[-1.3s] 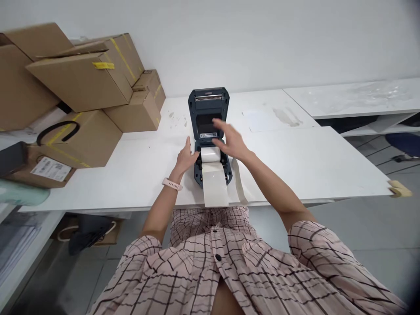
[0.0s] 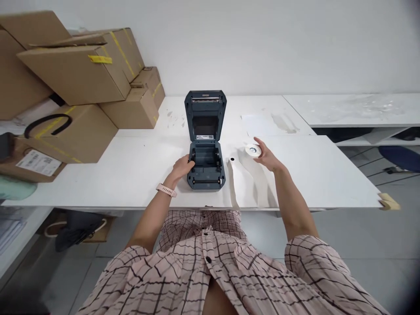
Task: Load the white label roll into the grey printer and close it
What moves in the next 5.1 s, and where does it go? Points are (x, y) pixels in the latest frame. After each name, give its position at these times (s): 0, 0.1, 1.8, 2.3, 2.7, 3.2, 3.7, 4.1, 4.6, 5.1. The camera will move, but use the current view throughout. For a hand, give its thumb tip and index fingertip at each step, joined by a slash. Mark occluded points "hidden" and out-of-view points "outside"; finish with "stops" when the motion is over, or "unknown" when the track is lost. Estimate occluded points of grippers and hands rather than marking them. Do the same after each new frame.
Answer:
small thin white label roll: (232, 162) (232, 162) (240, 182) (234, 182) (205, 162) stops
left hand: (193, 163)/(195, 162) (193, 163)/(195, 161) (192, 163)/(195, 162) (192, 163)/(195, 162) (194, 162)/(197, 159) (194, 162)/(197, 161) (197, 161)/(198, 158) (198, 160)/(198, 157) (199, 160)/(198, 157) (202, 172)/(194, 158)
right hand: (252, 159)/(254, 138) (251, 159)/(253, 137) (235, 188)/(230, 188) (229, 186)/(228, 178) (204, 163)/(199, 158) (202, 180)/(197, 176) (210, 189)/(200, 185) (212, 192)/(203, 187) (212, 194)/(203, 187) (214, 195)/(210, 168)

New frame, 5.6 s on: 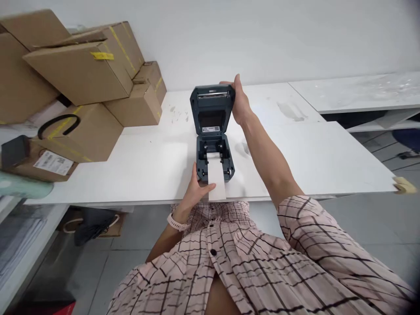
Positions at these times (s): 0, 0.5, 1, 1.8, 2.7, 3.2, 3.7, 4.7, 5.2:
grey label printer: (213, 136) (214, 154) (215, 154) (214, 153) (214, 134) stops
small thin white label roll: (213, 156) (213, 156) (213, 156) (213, 156) (213, 156) (213, 155) (214, 155) (226, 150) (251, 149)
left hand: (214, 182)/(194, 162) (205, 162)/(193, 152) (210, 172)/(201, 162) (201, 182)/(201, 187) (207, 131)/(193, 110) (205, 142)/(192, 123) (203, 154)/(201, 144) (204, 154)/(200, 141) (203, 153)/(196, 141)
right hand: (239, 72)/(217, 86) (221, 162)/(233, 146) (223, 163)/(233, 148) (215, 169)/(216, 147) (233, 117)/(235, 100) (215, 149)/(212, 149) (214, 153)/(210, 155) (231, 157)/(217, 150) (251, 156)/(244, 151)

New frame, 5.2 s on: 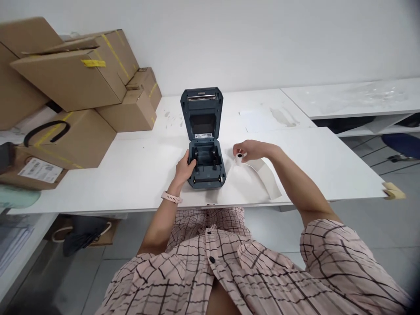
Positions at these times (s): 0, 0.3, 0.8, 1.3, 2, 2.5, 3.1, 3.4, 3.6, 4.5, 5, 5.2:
grey label printer: (205, 140) (205, 140) (204, 141) (205, 139) (207, 138) (206, 140) (205, 139) (204, 141) (205, 147) (205, 160) stops
large white label roll: hidden hidden (249, 148) (226, 144) (204, 157) stops
small thin white label roll: (240, 157) (232, 153) (226, 158) stops
left hand: (196, 160)/(189, 148) (195, 160)/(190, 148) (192, 161)/(188, 149) (193, 159)/(189, 149) (194, 159)/(191, 149) (194, 158)/(192, 149) (203, 175)/(192, 161) (203, 177)/(192, 162) (200, 184)/(187, 167) (202, 177)/(195, 165) (207, 197)/(207, 204) (208, 199)/(205, 207)
right hand: (243, 162)/(236, 158) (236, 157)/(227, 155) (253, 157)/(245, 146) (229, 160)/(221, 145) (204, 165)/(199, 153) (201, 191)/(198, 179) (220, 150)/(216, 141) (230, 81)/(214, 85) (230, 111)/(211, 111) (222, 172)/(212, 162) (221, 171)/(210, 164) (216, 173)/(209, 167)

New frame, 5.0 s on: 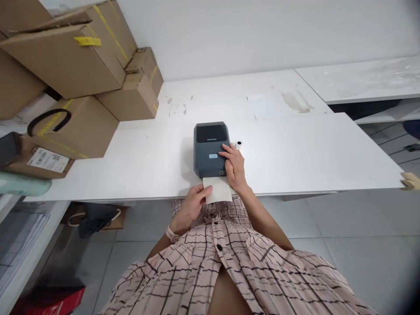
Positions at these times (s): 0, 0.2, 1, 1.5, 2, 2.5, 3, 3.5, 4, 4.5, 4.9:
grey label printer: (212, 151) (212, 149) (212, 149) (213, 148) (210, 129) stops
large white label roll: (211, 145) (211, 145) (211, 145) (211, 145) (211, 145) (209, 144) (219, 142) (266, 143) (257, 144) stops
small thin white label roll: (239, 144) (239, 144) (239, 144) (239, 144) (239, 144) (239, 144) (239, 144) (239, 144) (239, 144) (252, 150) (211, 149)
left hand: (214, 186)/(213, 192) (215, 188)/(211, 195) (195, 166)/(192, 155) (187, 163)/(191, 149) (199, 137)/(191, 126) (199, 151)/(200, 139) stops
right hand: (228, 159)/(217, 153) (223, 161)/(215, 155) (228, 165)/(229, 149) (238, 159)/(232, 144) (224, 87)/(229, 71) (205, 148)/(199, 132) (226, 154)/(211, 129) (262, 152)/(264, 131) (249, 152)/(250, 141) (255, 144)/(244, 137) (211, 150)/(205, 141)

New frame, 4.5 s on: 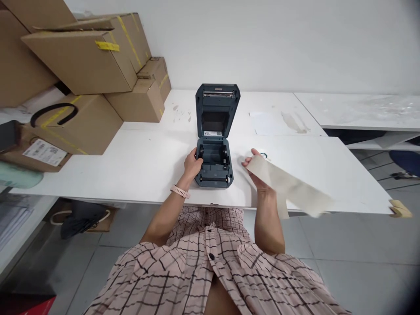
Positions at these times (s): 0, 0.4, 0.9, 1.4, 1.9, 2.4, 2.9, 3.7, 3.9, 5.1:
grey label printer: (215, 137) (215, 137) (215, 138) (215, 137) (214, 138) (214, 159) (214, 159) (214, 158) (215, 158) (215, 151)
small thin white label roll: (253, 164) (212, 158) stops
left hand: (200, 160)/(202, 147) (202, 159)/(202, 148) (204, 159)/(203, 148) (207, 156)/(203, 147) (204, 173)/(199, 162) (186, 163)/(188, 158) (206, 164)/(201, 156) (217, 191)/(214, 199) (216, 192)/(215, 201) (198, 142)/(194, 134)
right hand: (255, 158)/(245, 150) (212, 159)/(207, 150) (213, 172)/(208, 169) (209, 203)/(205, 178) (252, 92)/(245, 84) (229, 154)/(222, 144) (224, 164)/(234, 151) (224, 163)/(232, 151) (225, 164)/(237, 147) (243, 125)/(248, 100)

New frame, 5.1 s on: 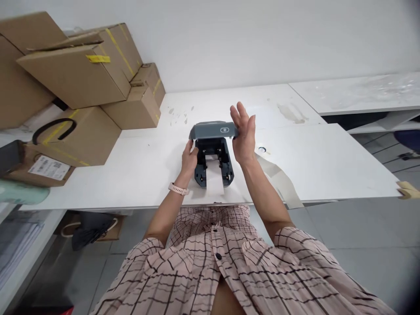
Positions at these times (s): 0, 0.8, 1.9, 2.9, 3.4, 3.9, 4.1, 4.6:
grey label printer: (213, 151) (212, 139) stops
large white label roll: (262, 151) (262, 151) (262, 151) (262, 152) (221, 149) (210, 153) stops
small thin white label roll: (211, 157) (211, 157) (245, 143) (232, 159) stops
left hand: (196, 144)/(192, 136) (204, 159)/(197, 147) (200, 160)/(200, 146) stops
right hand: (237, 123)/(240, 98) (228, 87)/(223, 71) (247, 148)/(234, 140) (264, 162)/(253, 148) (227, 163)/(217, 146) (212, 163)/(208, 151) (209, 162)/(203, 151) (211, 184)/(207, 175)

